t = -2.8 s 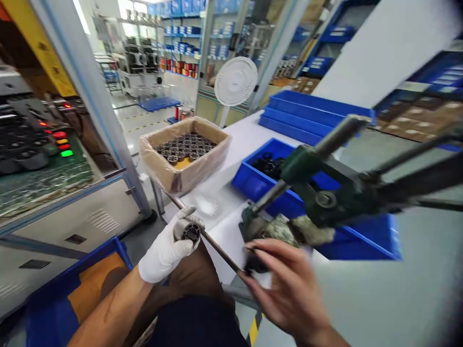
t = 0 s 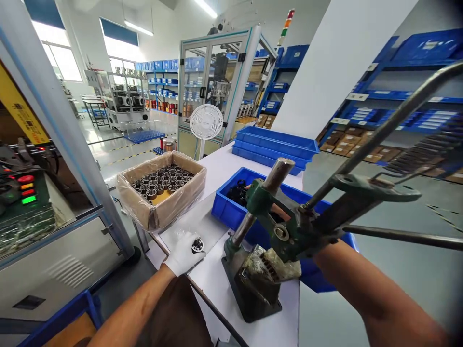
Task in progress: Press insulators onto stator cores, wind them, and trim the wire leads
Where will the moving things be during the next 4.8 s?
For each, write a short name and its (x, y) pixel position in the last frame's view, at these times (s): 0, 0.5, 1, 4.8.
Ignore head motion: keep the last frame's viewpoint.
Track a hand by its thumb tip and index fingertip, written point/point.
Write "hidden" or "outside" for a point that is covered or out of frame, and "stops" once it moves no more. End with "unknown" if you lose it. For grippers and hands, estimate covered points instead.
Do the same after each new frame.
grey metal stator core: (197, 247) (196, 256) (170, 270) (265, 268)
black plastic insulator: (198, 244) (197, 253) (171, 268) hidden
black plastic insulator: hidden hidden (315, 306) (268, 267)
press lever with red knob: (405, 236) (405, 236) (405, 236) (397, 302)
left hand: (202, 254)/(201, 240) (205, 265)/(201, 247) (184, 287)/(168, 238) (286, 293)/(271, 252)

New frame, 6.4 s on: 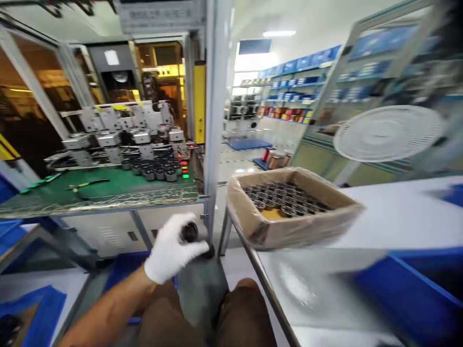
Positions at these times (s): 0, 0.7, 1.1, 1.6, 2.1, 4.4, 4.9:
grey metal stator core: (189, 233) (136, 158) hidden hidden hidden hidden hidden
grey metal stator core: hidden hidden hidden hidden (283, 298) (312, 324) (271, 314)
black plastic insulator: (190, 231) (137, 155) hidden hidden hidden hidden hidden
black plastic insulator: hidden hidden hidden hidden outside (320, 329) (258, 304)
left hand: (203, 244)/(194, 218) (154, 158)/(142, 152) (283, 198)/(274, 193) (294, 198)/(286, 200) (267, 274)/(301, 282) (310, 340)/(330, 318) outside/(288, 301)

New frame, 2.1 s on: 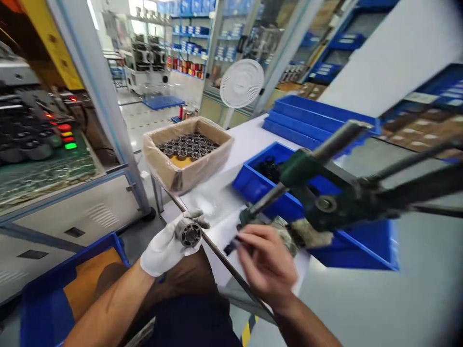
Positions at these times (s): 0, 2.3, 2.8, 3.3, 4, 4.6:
grey metal stator core: (189, 233) (211, 235) (186, 248) (192, 249) (189, 256) (187, 255)
black plastic insulator: (231, 247) (216, 234) (177, 248) hidden hidden hidden
left hand: (173, 223)/(201, 212) (212, 245)/(219, 225) (203, 281)/(197, 230) (205, 294)/(202, 234) (210, 302)/(203, 241) (211, 278)/(202, 238)

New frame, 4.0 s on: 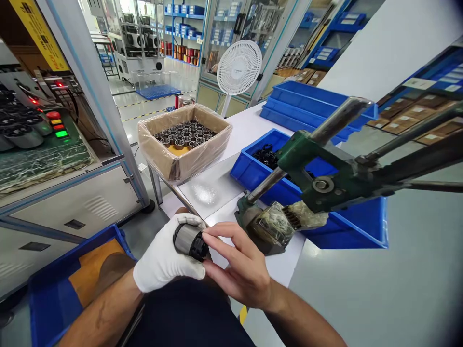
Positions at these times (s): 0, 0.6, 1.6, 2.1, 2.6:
grey metal stator core: (187, 239) (185, 239) (218, 189) (281, 215) (279, 218)
black plastic insulator: (200, 247) (198, 242) (220, 186) (286, 212) (284, 216)
press lever with red knob: (430, 186) (430, 186) (430, 186) (430, 186) (381, 226)
left hand: (207, 279)/(200, 224) (208, 258)/(199, 223) (226, 199)/(225, 184) (297, 233)/(294, 205) (294, 236)/(289, 204)

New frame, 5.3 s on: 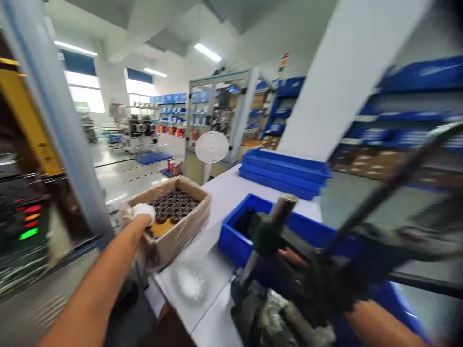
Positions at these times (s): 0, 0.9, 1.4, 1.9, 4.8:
grey metal stator core: hidden outside outside outside (194, 289)
black plastic insulator: hidden hidden outside outside (196, 285)

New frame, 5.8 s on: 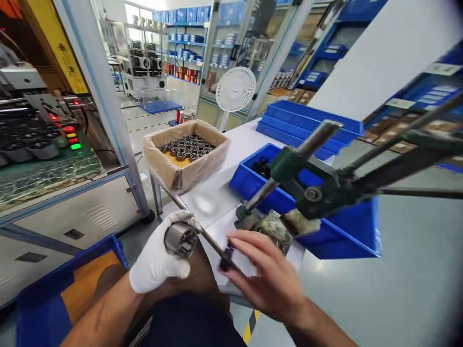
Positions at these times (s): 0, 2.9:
grey metal stator core: (181, 239) (283, 225)
black plastic insulator: (227, 257) (287, 224)
press lever with red knob: (423, 192) (461, 252)
left hand: (188, 274)/(189, 216) (296, 242)/(292, 216)
right hand: (232, 264)/(235, 241) (453, 269)/(437, 244)

